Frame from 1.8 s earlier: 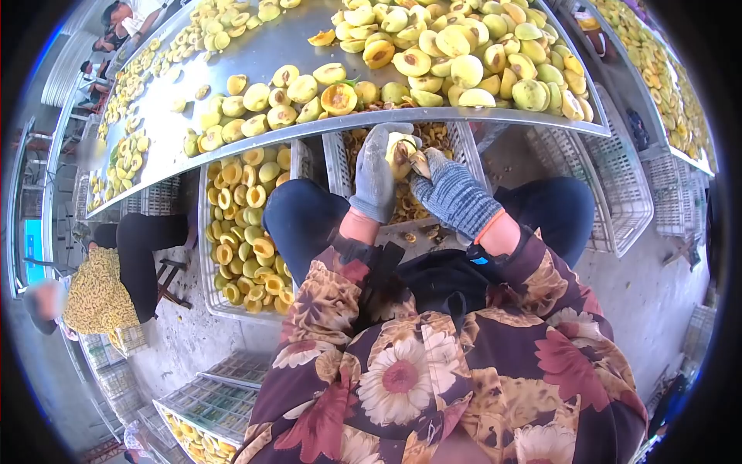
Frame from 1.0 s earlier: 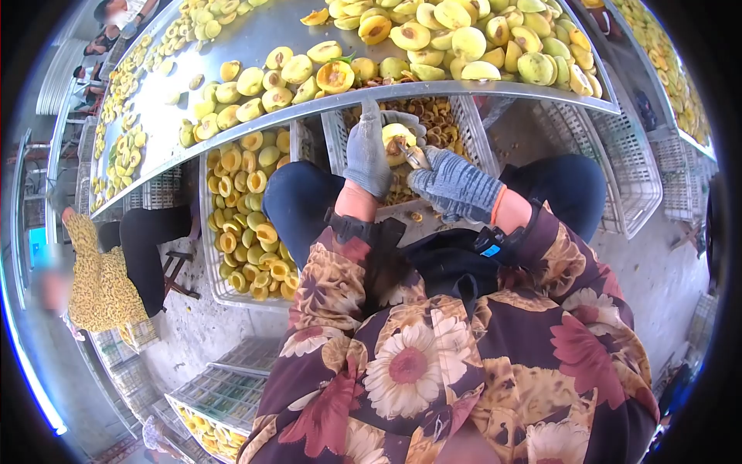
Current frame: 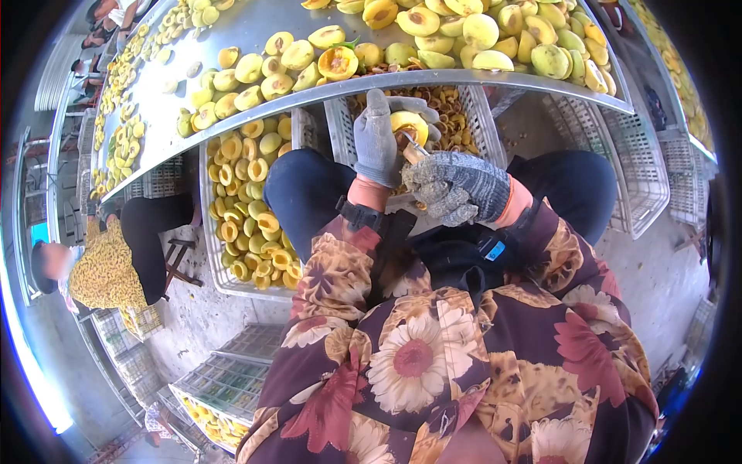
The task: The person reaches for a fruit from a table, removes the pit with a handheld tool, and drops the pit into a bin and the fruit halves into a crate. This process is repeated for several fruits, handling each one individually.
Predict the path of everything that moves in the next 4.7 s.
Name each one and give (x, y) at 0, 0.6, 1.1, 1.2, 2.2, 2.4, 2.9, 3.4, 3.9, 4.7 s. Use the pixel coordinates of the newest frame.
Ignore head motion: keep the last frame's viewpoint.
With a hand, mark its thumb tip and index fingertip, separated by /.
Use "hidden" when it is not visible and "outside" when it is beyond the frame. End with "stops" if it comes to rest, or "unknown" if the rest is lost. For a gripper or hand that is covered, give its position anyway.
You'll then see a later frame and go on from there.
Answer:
metal pitting tool: (413, 150) (458, 135) (452, 167) (457, 165) (452, 155) (464, 163) (476, 161) hidden hidden hidden
yellow peach half: (408, 128) (298, 144) (216, 275) (214, 258) hidden hidden hidden hidden hidden hidden
golden peach half: (379, 13) (379, 13) (379, 13) (379, 13) (379, 13) (379, 13) (379, 42) (379, 109) (445, 114) (429, 126)
left hand: (369, 90)/(418, 103) (292, 147)/(284, 123) (216, 273)/(211, 273) (212, 261)/(208, 262) (208, 118)/(201, 111) (337, 21)/(323, 11) (375, 19)/(370, 14) (355, 134)/(359, 126) (209, 208)/(206, 211) (213, 212)/(210, 211)
right hand: (441, 179)/(415, 177) (457, 155)/(461, 134) (448, 181)/(453, 162) (457, 173)/(455, 157) (448, 167)/(459, 148) (461, 172)/(472, 156) (470, 167)/(472, 151) (446, 94)/(450, 129) (460, 114)/(461, 143) (442, 126)/(445, 150)

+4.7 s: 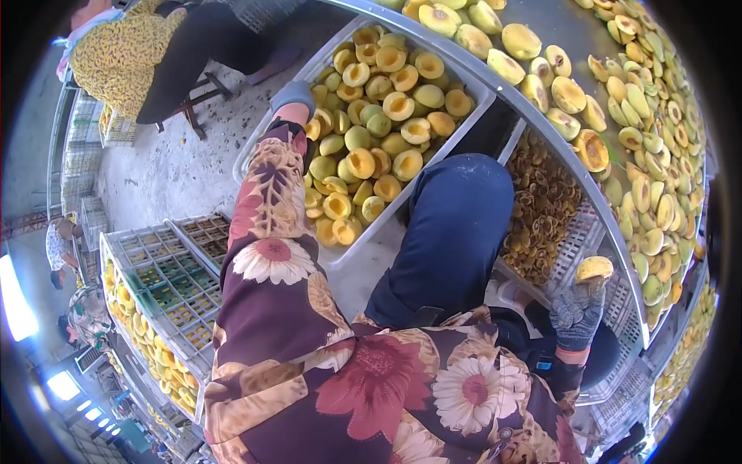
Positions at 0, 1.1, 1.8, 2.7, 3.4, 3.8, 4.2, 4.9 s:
metal pitting tool: hidden hidden hidden (591, 342) (567, 287) (565, 295) stops
golden peach half: (594, 269) (590, 287) (590, 288) (594, 301) (577, 278) stops
left hand: (308, 95)/(304, 90) (429, 145)/(431, 127) (436, 143)/(439, 143) (606, 285)/(605, 303) (589, 253)/(595, 268) (588, 253)/(590, 270) (587, 258)/(589, 266) (595, 254)/(586, 276)
right hand: (601, 282)/(588, 296) (595, 301)/(584, 312) (596, 301)/(585, 304) (599, 337)/(596, 324) (558, 299)/(573, 286) (552, 308)/(556, 299) (552, 319)/(545, 311) (547, 314)/(544, 308)

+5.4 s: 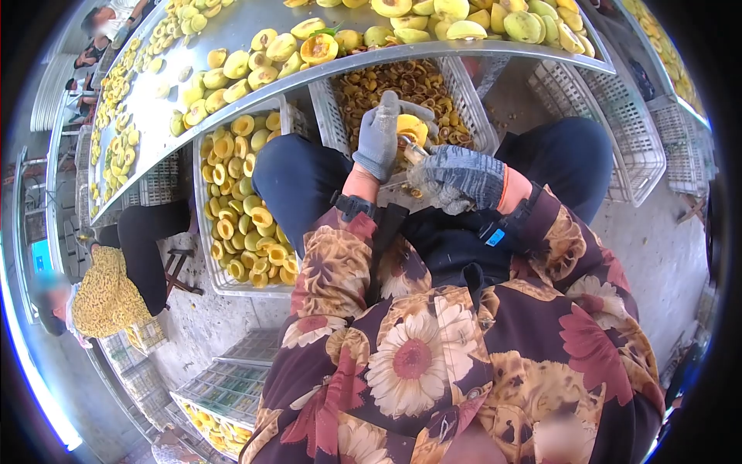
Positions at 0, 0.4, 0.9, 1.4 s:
metal pitting tool: (414, 151) (417, 133) (476, 127) (455, 150)
golden peach half: (410, 130) (386, 112) (289, 103) hidden
left hand: (387, 91)/(425, 115) (353, 97)/(387, 87) (293, 118)/(276, 97) (246, 192)/(240, 191)
right hand: (434, 186)/(412, 180) (427, 157)/(419, 160) (463, 139)/(470, 127) (446, 161)/(450, 142)

